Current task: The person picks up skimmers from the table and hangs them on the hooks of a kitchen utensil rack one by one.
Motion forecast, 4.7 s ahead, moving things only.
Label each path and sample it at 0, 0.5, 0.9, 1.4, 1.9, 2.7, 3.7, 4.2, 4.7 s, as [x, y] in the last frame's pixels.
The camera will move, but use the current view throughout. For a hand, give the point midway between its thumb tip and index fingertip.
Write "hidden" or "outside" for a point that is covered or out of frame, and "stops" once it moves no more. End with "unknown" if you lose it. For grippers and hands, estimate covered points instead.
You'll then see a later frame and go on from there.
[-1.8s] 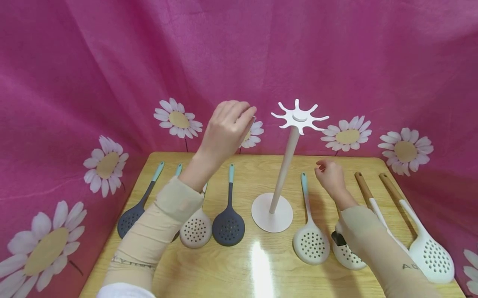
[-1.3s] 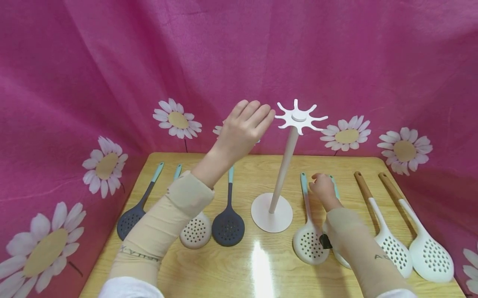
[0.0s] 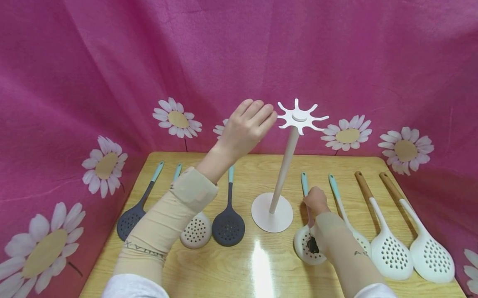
beige skimmer with mint handle: [309, 226] [313, 222] [317, 208] [320, 192] [324, 174] [326, 161] [323, 158] [316, 161] [304, 165]
right hand: [307, 198] [310, 191] [311, 172] [313, 154] [319, 139] [322, 135] [324, 138] [317, 142] [306, 145]

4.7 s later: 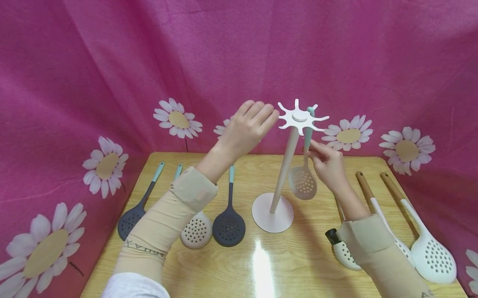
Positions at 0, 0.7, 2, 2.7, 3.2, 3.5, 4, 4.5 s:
beige skimmer with mint handle: [305, 166] [299, 169] stops
beige skimmer with mint handle: [343, 245] [343, 245] [343, 245] [343, 245] [343, 245] [343, 245] [343, 225] [342, 223]
right hand: [307, 146] [302, 148] [324, 137] [340, 167] [338, 189] [337, 197] stops

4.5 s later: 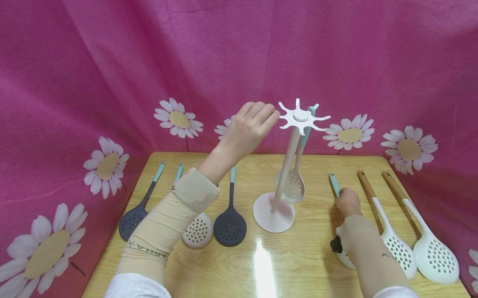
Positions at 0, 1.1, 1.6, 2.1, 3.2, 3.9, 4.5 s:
beige skimmer with mint handle: [344, 225] [337, 199] [340, 189] [342, 186] [338, 186] [324, 184] [314, 183]
right hand: [338, 194] [329, 159] [333, 145] [335, 144] [331, 156] [320, 157] [313, 157]

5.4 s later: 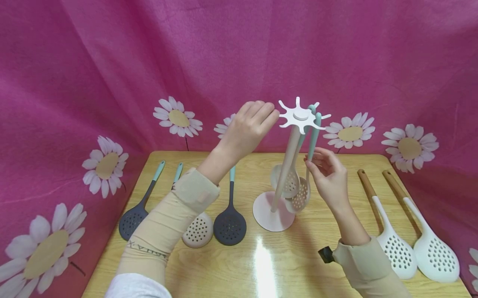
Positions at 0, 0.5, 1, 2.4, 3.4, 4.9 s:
white skimmer with wooden handle: [388, 227] [388, 227] [388, 227] [380, 211] [383, 210] [361, 171]
right hand: [308, 156] [309, 157] [338, 142] [372, 201] [371, 194] [358, 150]

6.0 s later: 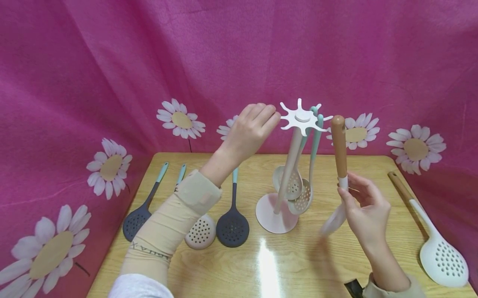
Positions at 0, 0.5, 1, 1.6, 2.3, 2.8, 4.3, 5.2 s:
white skimmer with wooden handle: [344, 196] [338, 197] [328, 195] [319, 193] [314, 189] stops
right hand: [342, 180] [335, 182] [326, 181] [319, 179] [315, 176] [314, 176] [372, 159] [417, 194]

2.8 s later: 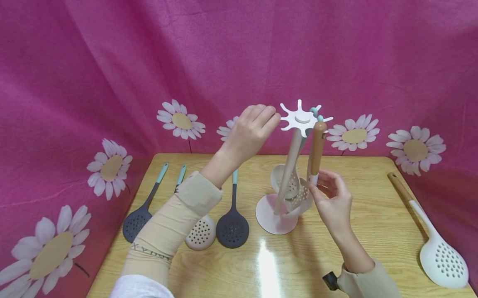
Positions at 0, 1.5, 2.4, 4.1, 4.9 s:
white skimmer with wooden handle: [432, 232] [432, 232] [432, 232] hidden [401, 184]
right hand: [314, 177] [372, 160] [417, 195] unknown

